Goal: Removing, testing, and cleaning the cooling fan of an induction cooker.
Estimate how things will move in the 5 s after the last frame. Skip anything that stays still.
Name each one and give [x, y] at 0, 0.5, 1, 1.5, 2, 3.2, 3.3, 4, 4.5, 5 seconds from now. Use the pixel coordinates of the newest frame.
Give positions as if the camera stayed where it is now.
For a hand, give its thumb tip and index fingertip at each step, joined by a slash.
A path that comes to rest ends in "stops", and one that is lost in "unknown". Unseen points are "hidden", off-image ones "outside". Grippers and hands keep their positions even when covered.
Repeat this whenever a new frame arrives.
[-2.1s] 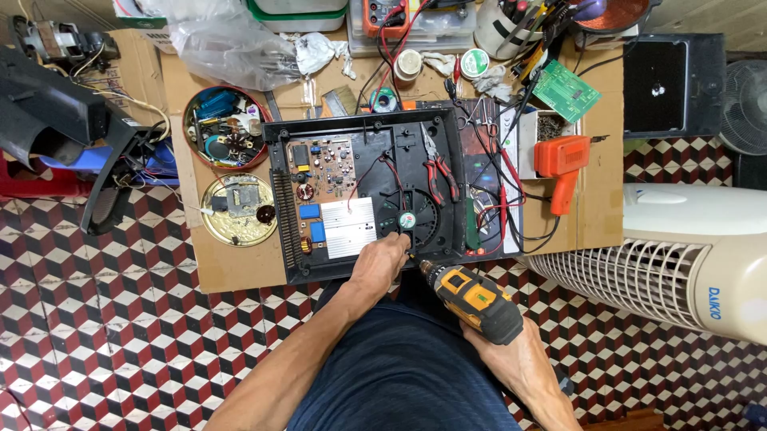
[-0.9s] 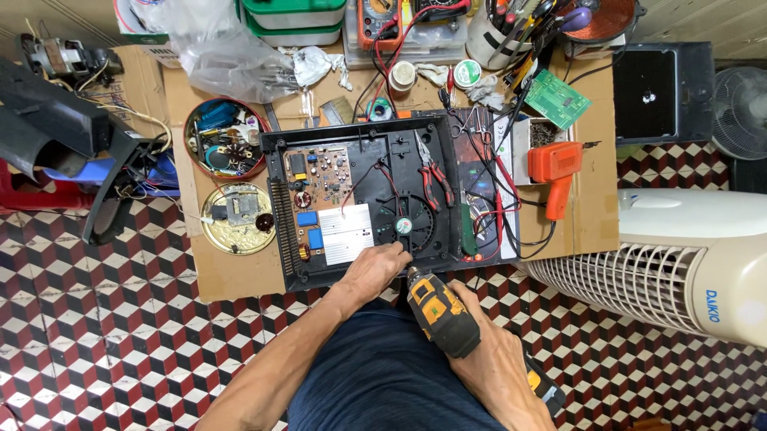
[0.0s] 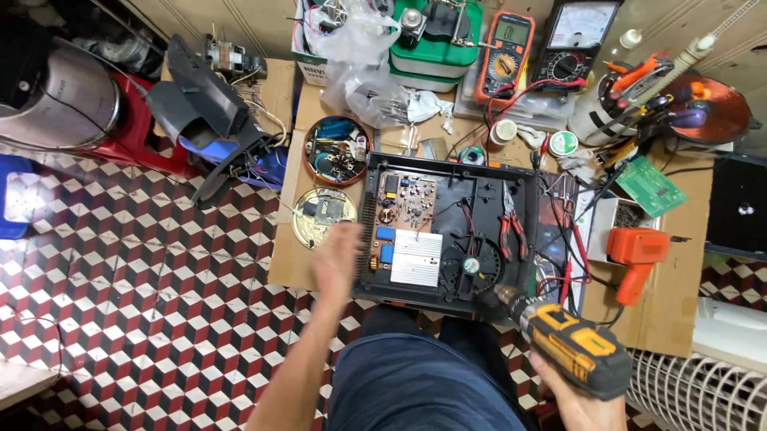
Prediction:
yellow and black cordless drill: [573, 346] [643, 366] [700, 395] [660, 319] [659, 300] [706, 326] stops
black cooling fan with bracket and wire: [471, 265] [471, 265] [474, 270] [478, 279] [486, 244] [471, 235] [470, 236] [477, 263] [460, 248] [465, 234]
left hand: [354, 229]/[361, 228] [455, 269]/[447, 260] [482, 272]/[465, 248] [466, 283]/[451, 266] [453, 250]/[470, 244] [464, 238]/[467, 241] [463, 236]/[462, 240] [478, 274]/[481, 248] [430, 260]/[461, 224] [411, 253]/[461, 218]
right hand: [536, 362]/[545, 334] [595, 362]/[601, 345] [675, 373]/[670, 362] [660, 311]/[643, 299] [641, 309]/[638, 322] [512, 240]/[506, 225] [511, 241]/[505, 227] [547, 218]/[508, 219] [617, 202]/[600, 189] [645, 213]/[636, 191]

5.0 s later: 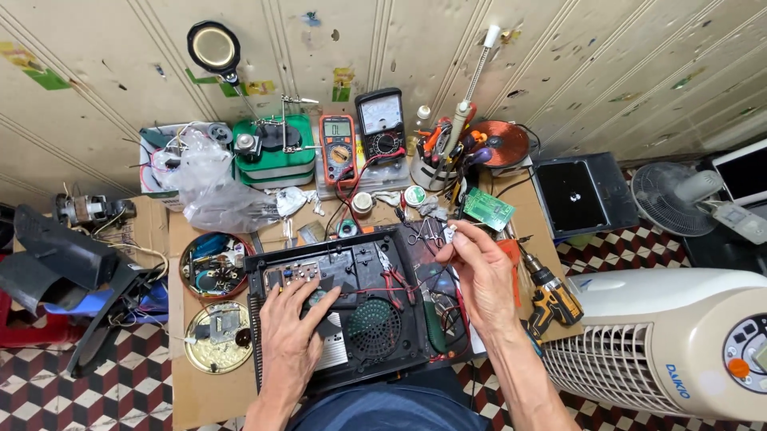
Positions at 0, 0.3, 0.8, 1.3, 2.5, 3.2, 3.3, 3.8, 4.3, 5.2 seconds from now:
black cooling fan with bracket and wire: [333, 302] [333, 310] [372, 316] [366, 291] [355, 279] [377, 270] [372, 263] stops
left hand: [307, 333]/[333, 288] [311, 334]/[336, 290] [362, 341]/[379, 324] [312, 296]/[330, 275] [345, 281]/[340, 273] [359, 283]/[367, 268] [359, 280]/[362, 261] [357, 269]/[364, 253] [357, 271]/[366, 257] [360, 273]/[369, 262]
right hand: [459, 237]/[450, 223] [455, 241]/[445, 231] [387, 291]/[367, 289] [385, 279]/[378, 262] [433, 268]/[429, 267] [380, 252]/[382, 226] [401, 255]/[398, 234] [399, 258]/[392, 260] stops

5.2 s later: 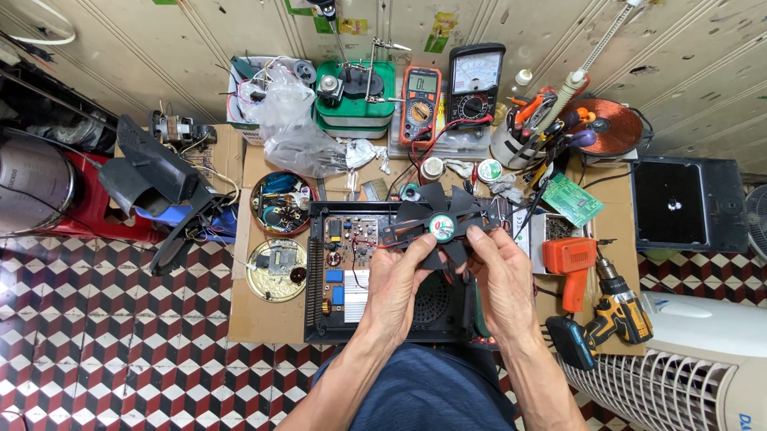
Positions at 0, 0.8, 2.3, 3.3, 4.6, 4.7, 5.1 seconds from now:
left hand: [432, 237]/[442, 228] [437, 239]/[442, 231] [435, 241]/[443, 232] [434, 242]/[440, 235] [438, 244]/[442, 246] [439, 245]/[444, 246] [441, 250]/[444, 246]
right hand: [477, 232]/[464, 235] [457, 241]/[464, 225] [465, 238]/[465, 225] [463, 241]/[465, 231] stops

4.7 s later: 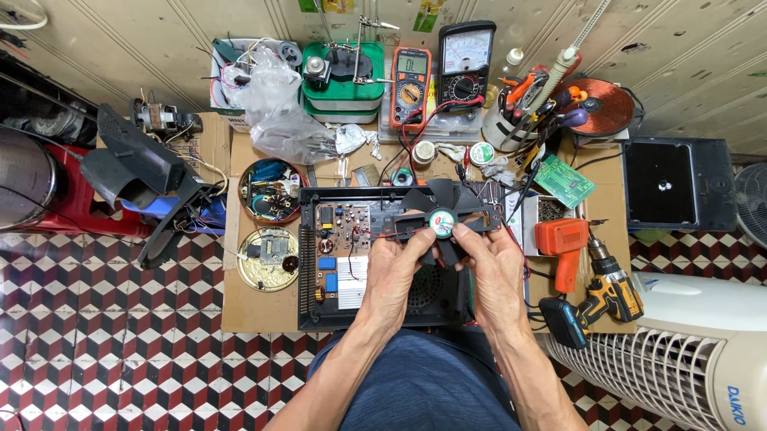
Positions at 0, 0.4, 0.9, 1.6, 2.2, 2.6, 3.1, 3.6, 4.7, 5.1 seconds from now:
black cooling fan with bracket and wire: [441, 223] [442, 223] [483, 241] [556, 267] [646, 316] outside [757, 326] [754, 340] [745, 343] [736, 342]
cream Daikio tower air cooler: [677, 352] [677, 352] [677, 352] [677, 352] [676, 356] [695, 375] [704, 383] [719, 396] [702, 416] [710, 420]
left hand: [431, 232]/[437, 233] [433, 237]/[437, 233] [476, 235]/[469, 226] [559, 260]/[551, 255] [652, 312]/[643, 305] outside/[758, 310] outside/[743, 330] [765, 334]/[745, 342] [762, 339]/[728, 342] [754, 338]/[718, 341]
right hand: [460, 229]/[459, 221] [460, 230]/[458, 223] [510, 258]/[507, 239] outside outside outside outside outside outside outside

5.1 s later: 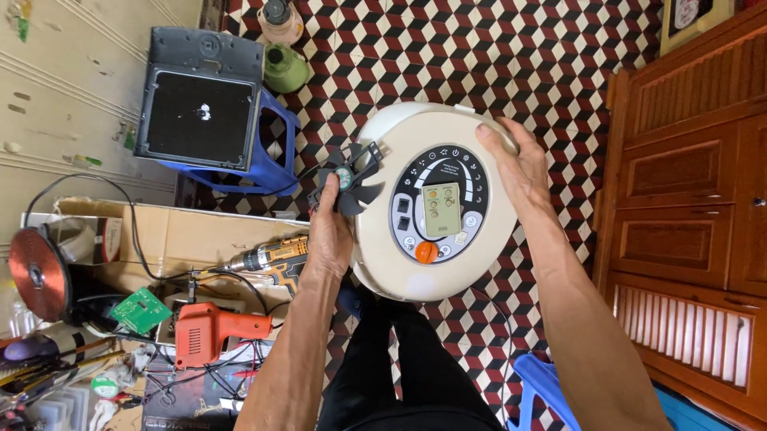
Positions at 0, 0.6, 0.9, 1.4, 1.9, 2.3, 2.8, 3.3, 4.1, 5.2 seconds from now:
black cooling fan with bracket and wire: [344, 178] [251, 308] [219, 378] [232, 359] [270, 308] [319, 205] [344, 208] [351, 214] [305, 313] outside
cream Daikio tower air cooler: [431, 201] [404, 202] [404, 202] [415, 209] [411, 203] [409, 197] [419, 189] [414, 188] [401, 208] [401, 208]
left hand: [330, 180]/[349, 178] [234, 313]/[249, 286] [204, 388]/[224, 364] [215, 368]/[234, 348] [255, 315]/[273, 301] [302, 203]/[324, 197] [330, 204]/[344, 204] [335, 210]/[344, 216] [292, 311]/[305, 316] outside
right hand: [482, 135]/[501, 122] [430, 245]/[431, 239] [361, 270]/[372, 256] [353, 264]/[353, 238] [361, 255]/[359, 240] [486, 182]/[516, 167] [481, 174]/[515, 151] [476, 177]/[506, 144] [420, 237]/[429, 240] outside

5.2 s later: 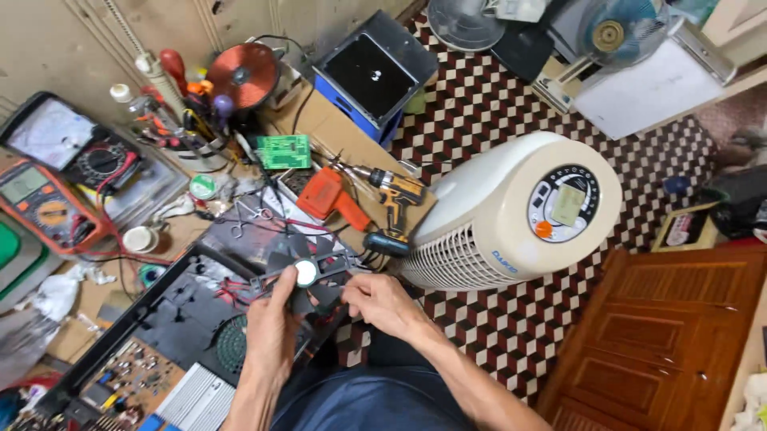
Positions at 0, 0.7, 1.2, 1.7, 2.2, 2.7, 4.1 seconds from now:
black cooling fan with bracket and wire: [304, 273] [335, 269] [376, 250] [432, 243] [437, 253] stops
left hand: [289, 272]/[309, 277] [319, 272]/[338, 270] [364, 251]/[373, 254] [419, 244]/[425, 251] [425, 254]/[432, 259] [424, 256]/[431, 260] [432, 268]/[436, 257]
right hand: [345, 292]/[344, 300] [379, 279]/[361, 284] [470, 303]/[475, 292] [533, 263]/[532, 256] [541, 240]/[545, 228] [543, 239]/[547, 233] [454, 261]/[437, 267]

